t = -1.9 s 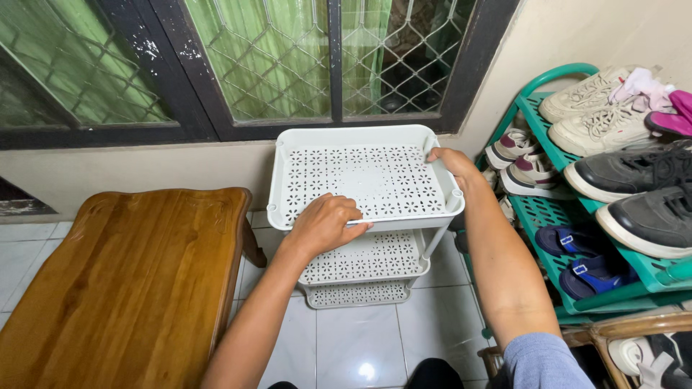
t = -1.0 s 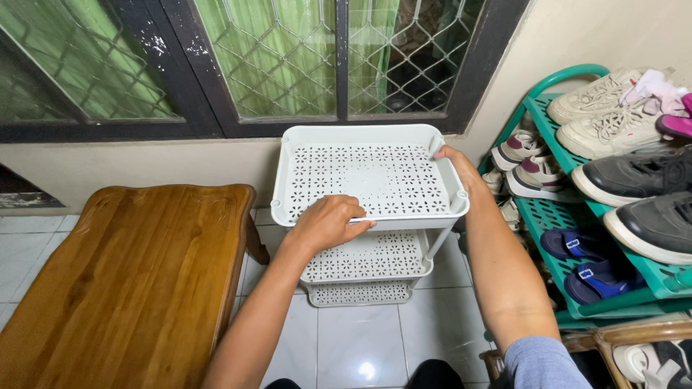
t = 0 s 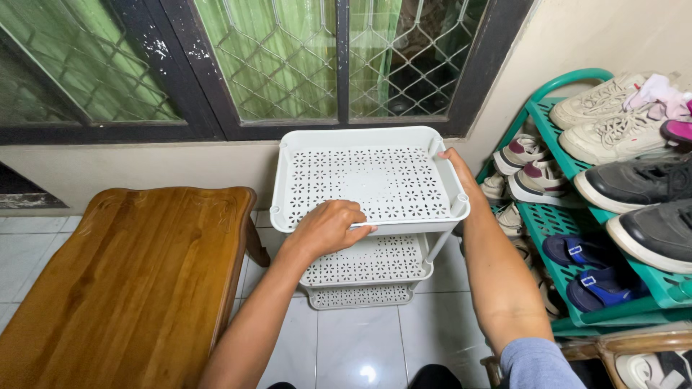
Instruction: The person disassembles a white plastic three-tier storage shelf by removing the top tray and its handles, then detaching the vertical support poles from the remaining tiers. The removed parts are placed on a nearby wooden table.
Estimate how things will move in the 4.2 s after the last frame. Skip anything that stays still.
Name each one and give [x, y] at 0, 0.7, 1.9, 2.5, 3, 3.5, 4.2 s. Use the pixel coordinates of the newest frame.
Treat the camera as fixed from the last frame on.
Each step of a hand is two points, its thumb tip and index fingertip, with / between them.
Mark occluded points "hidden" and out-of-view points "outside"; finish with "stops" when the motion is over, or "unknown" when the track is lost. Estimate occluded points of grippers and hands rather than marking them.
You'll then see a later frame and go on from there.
white perforated plastic tray: [368, 179] [371, 180] [375, 183] [378, 177] [369, 178] [350, 168] [345, 197]
left hand: [371, 231]/[363, 229] [373, 233]/[360, 230] [293, 192]/[294, 166] [280, 189]/[284, 160] [257, 183]/[256, 175] [310, 194]/[299, 185] [265, 180]/[278, 174]
right hand: [441, 156]/[424, 159] [444, 151]/[425, 153] [463, 175]/[459, 171] [469, 171]/[467, 163] [466, 173]/[464, 164] [448, 173]/[446, 165] [450, 201]/[433, 196]

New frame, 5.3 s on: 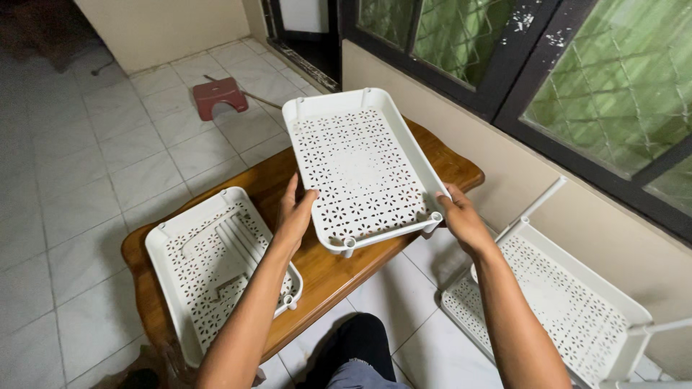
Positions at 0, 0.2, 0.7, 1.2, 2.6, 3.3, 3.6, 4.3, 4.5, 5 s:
white perforated plastic tray: [360, 170] [333, 178] [315, 197] [317, 202] [302, 190] stops
white plastic support pole: hidden hidden hidden hidden [514, 222] [500, 223] [503, 223] [523, 221] [537, 226] [529, 251]
white plastic support pole: [675, 383] [675, 383] [675, 383] [675, 383] [675, 383] [655, 345] [649, 353] [647, 355] [648, 354] [647, 361]
left hand: [316, 191]/[298, 174] [293, 206]/[276, 190] [289, 227]/[270, 222] [291, 233]/[275, 224] [501, 229]/[502, 220] [477, 246]/[477, 239] [480, 245]/[479, 238] [489, 241]/[492, 229] [491, 251]/[496, 241] [498, 277]/[491, 270]
right hand: [438, 193]/[428, 185] [405, 192]/[397, 188] [378, 196]/[373, 191] [377, 200]/[376, 196] outside [670, 340]/[679, 341] [602, 347]/[634, 354] [573, 344]/[625, 361] [573, 344]/[622, 360] [603, 362]/[614, 364]

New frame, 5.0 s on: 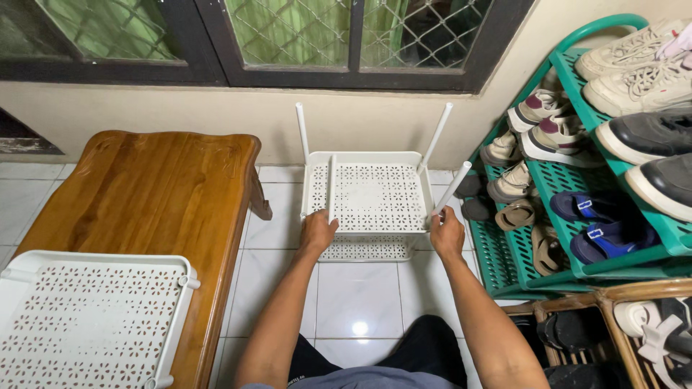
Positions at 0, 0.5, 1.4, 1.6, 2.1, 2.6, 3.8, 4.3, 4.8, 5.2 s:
white plastic support pole: [452, 189] [451, 191] [449, 191] [463, 183] [451, 171] [412, 168] [357, 191] [357, 176] stops
left hand: [336, 222]/[328, 220] [341, 228]/[332, 220] [345, 235]/[342, 230] [346, 235]/[342, 232] [346, 235]/[341, 231] [345, 233]/[341, 227] [344, 233]/[342, 225] [343, 228]/[336, 211] [345, 223]/[339, 212] [357, 229]/[341, 212]
right hand: [435, 214]/[441, 208] [436, 215]/[440, 212] [434, 218]/[441, 211] [432, 209]/[444, 210] [425, 206]/[434, 202] [402, 212]/[410, 212] [377, 221]/[373, 220] [398, 199]/[399, 195] [426, 150]/[436, 139] [430, 138]/[434, 133]

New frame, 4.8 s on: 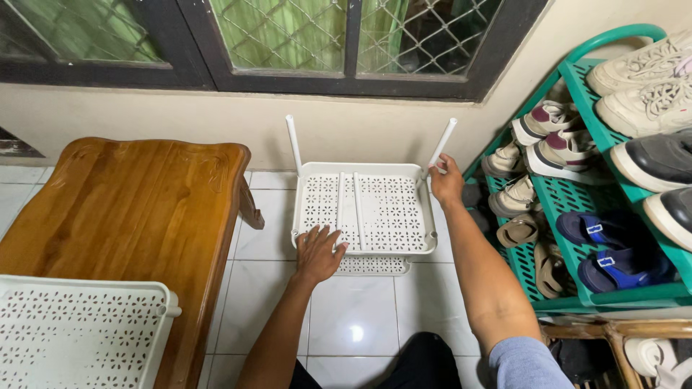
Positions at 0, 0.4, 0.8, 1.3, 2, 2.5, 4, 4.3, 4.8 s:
white plastic support pole: [439, 149] [439, 149] [444, 117] [389, 194] [358, 208] stops
white plastic support pole: [294, 145] [294, 145] [294, 145] [294, 145] [294, 145] [294, 145] [311, 138] [319, 190] [314, 199]
left hand: [345, 245]/[338, 232] [357, 253]/[340, 232] [357, 254]/[340, 233] [357, 253]/[337, 231] [357, 251]/[338, 229] [345, 231]/[334, 218] [321, 174]/[312, 178] [320, 225]/[312, 221] [321, 225]/[311, 220]
right hand: [431, 167]/[441, 157] [436, 157]/[440, 151] [438, 133]/[440, 128] [387, 197]/[392, 199] [369, 225]/[377, 218] [370, 225]/[375, 227] stops

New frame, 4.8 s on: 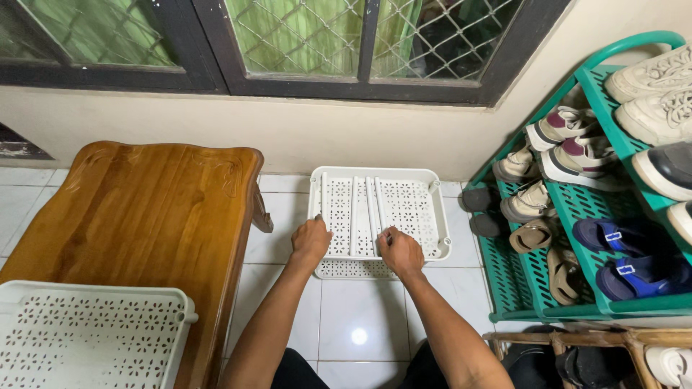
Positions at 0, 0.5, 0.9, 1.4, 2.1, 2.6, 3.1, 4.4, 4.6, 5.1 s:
left hand: [330, 234]/[319, 228] [348, 243]/[340, 236] [329, 241]/[313, 221] [299, 241]/[306, 236] [312, 240]/[310, 235] [313, 240]/[309, 238] [316, 237]/[314, 242] [309, 260]/[312, 252] stops
right hand: [382, 238]/[385, 239] [381, 238]/[386, 239] [386, 238]/[388, 237] [413, 230]/[413, 226] [434, 244]/[441, 243] [434, 244]/[444, 240] [435, 245]/[446, 239] [307, 267]/[318, 260] stops

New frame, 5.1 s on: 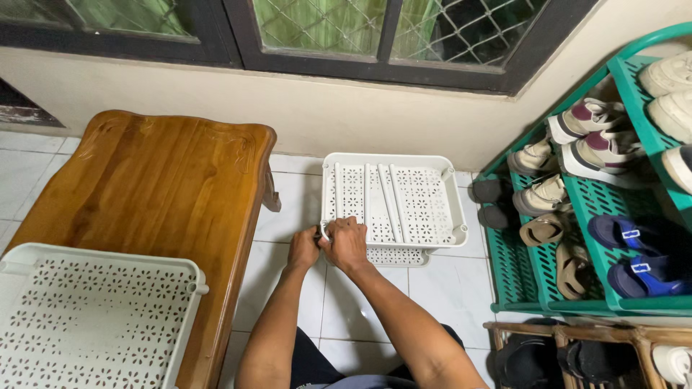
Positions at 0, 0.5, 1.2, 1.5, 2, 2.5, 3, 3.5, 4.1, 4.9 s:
left hand: [319, 239]/[321, 232] [320, 214]/[315, 201] [434, 254]/[436, 245] [433, 247]/[434, 245] [427, 247]/[436, 241] [442, 245]/[447, 241] [446, 244]/[450, 239] [359, 179]/[351, 173] [331, 174]/[328, 174] [327, 172]/[329, 182]
right hand: [321, 241]/[328, 235] [461, 213]/[463, 209] [443, 246]/[441, 237] [447, 244]/[445, 242] [446, 242]/[447, 243] [443, 243]/[447, 242] [442, 243]/[447, 241] [483, 209]/[491, 208] [451, 209]/[454, 206] [454, 211]/[454, 206]

